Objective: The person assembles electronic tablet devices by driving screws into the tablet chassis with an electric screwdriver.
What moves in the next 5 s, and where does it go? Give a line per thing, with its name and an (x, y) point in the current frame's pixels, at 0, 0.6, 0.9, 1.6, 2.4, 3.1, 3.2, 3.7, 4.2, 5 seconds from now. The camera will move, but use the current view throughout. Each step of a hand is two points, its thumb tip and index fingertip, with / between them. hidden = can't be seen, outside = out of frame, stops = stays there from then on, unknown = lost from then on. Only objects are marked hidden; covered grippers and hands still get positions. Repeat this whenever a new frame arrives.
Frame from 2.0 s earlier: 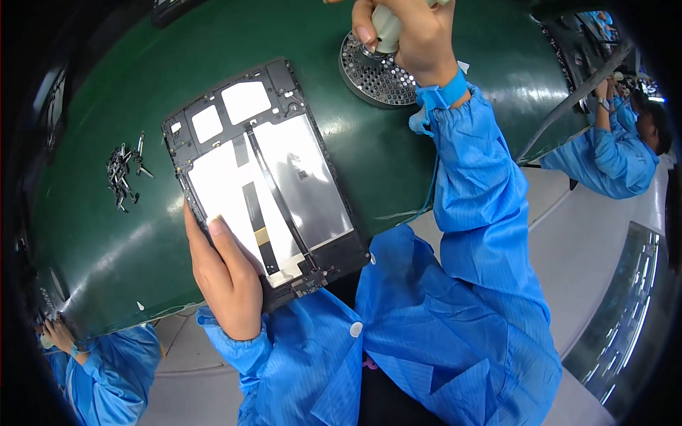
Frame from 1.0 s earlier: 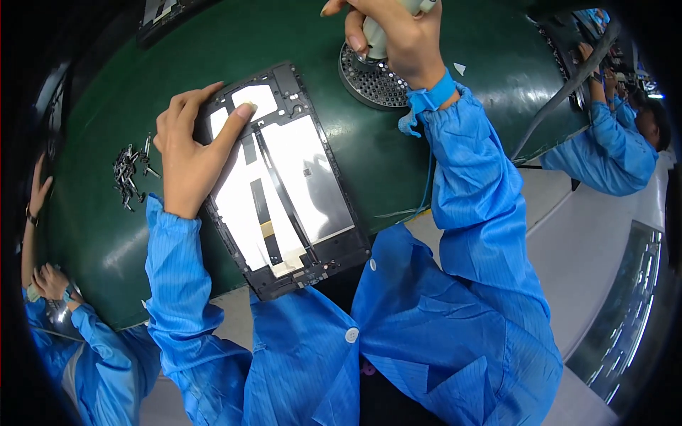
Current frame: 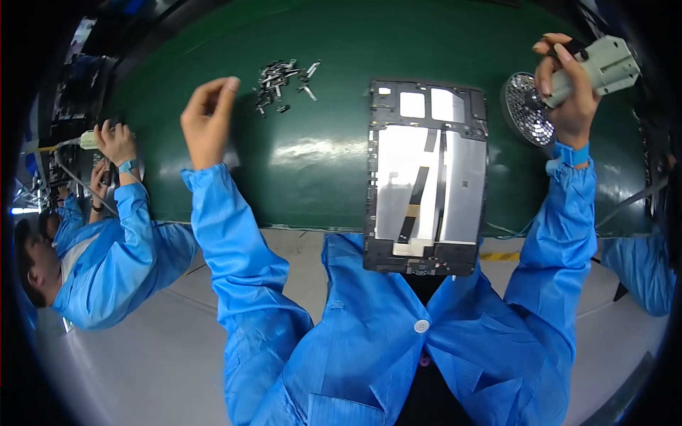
pale green electric screwdriver: (591, 70) (601, 78) (586, 78) (594, 82) (495, 81) (445, 120) (438, 120) (432, 122) (422, 125) (425, 118)
small metal bracket: hidden (285, 101) (277, 110) (382, 77) (411, 107) hidden hidden hidden hidden hidden
left hand: (233, 85)/(227, 83) (276, 110)/(268, 103) (270, 112)/(262, 106) (365, 76)/(365, 76) (397, 107)/(403, 96) (412, 121)/(418, 108) (409, 123)/(416, 107) (403, 120)/(408, 111) stops
right hand: (562, 51)/(541, 34) (566, 57)/(547, 36) (552, 54)/(544, 37) (558, 59)/(547, 42) (488, 26)/(465, 5) (419, 36)/(393, 40) (413, 37)/(388, 43) (409, 39)/(388, 56) (372, 47)/(362, 51) (363, 42)/(363, 57)

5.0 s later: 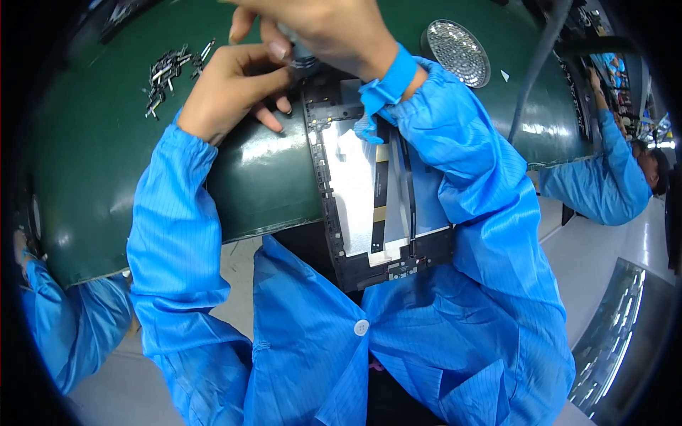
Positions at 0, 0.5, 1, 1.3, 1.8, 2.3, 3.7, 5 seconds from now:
pale green electric screwdriver: (303, 45) outside outside outside (521, 6) (502, 0) (463, 18) (522, 16)
black and silver tablet chassis: (382, 179) (372, 178) (333, 53) outside outside outside hidden hidden
black and silver tablet chassis: hidden outside outside outside outside outside (310, 93) (346, 143)
left hand: (292, 75)/(295, 70) (388, 282)/(376, 226) (308, 161)/(289, 101) (306, 80)/(304, 24) outside outside/(132, 15) (256, 140)/(219, 113) (318, 188)/(270, 159)
right hand: outside outside outside outside (489, 1)/outside outside outside outside

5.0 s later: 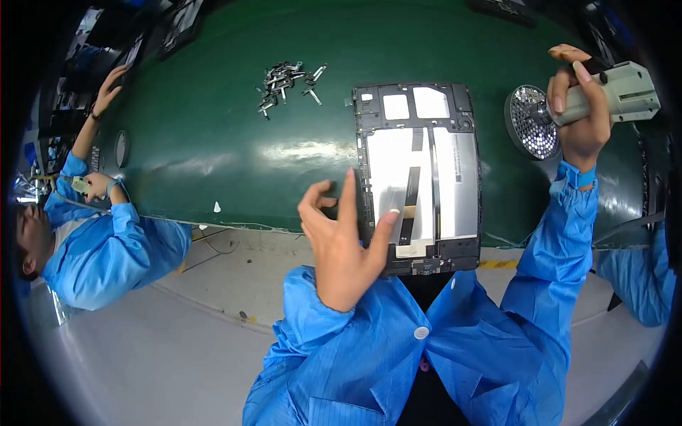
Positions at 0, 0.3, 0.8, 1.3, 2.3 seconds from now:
pale green electric screwdriver: (607, 98) (585, 65) (569, 55) (574, 65) (368, 86)
black and silver tablet chassis: (418, 178) (404, 162) stops
left hand: (377, 212)/(344, 174) (296, 82)/(293, 74) (303, 66)/(304, 62) (342, 75)/(343, 69) (363, 108)/(371, 98)
right hand: (576, 65)/(550, 48) (550, 51)/(526, 36) (527, 43)/(507, 33) (530, 51)/(505, 36) (340, 19)/(329, 37)

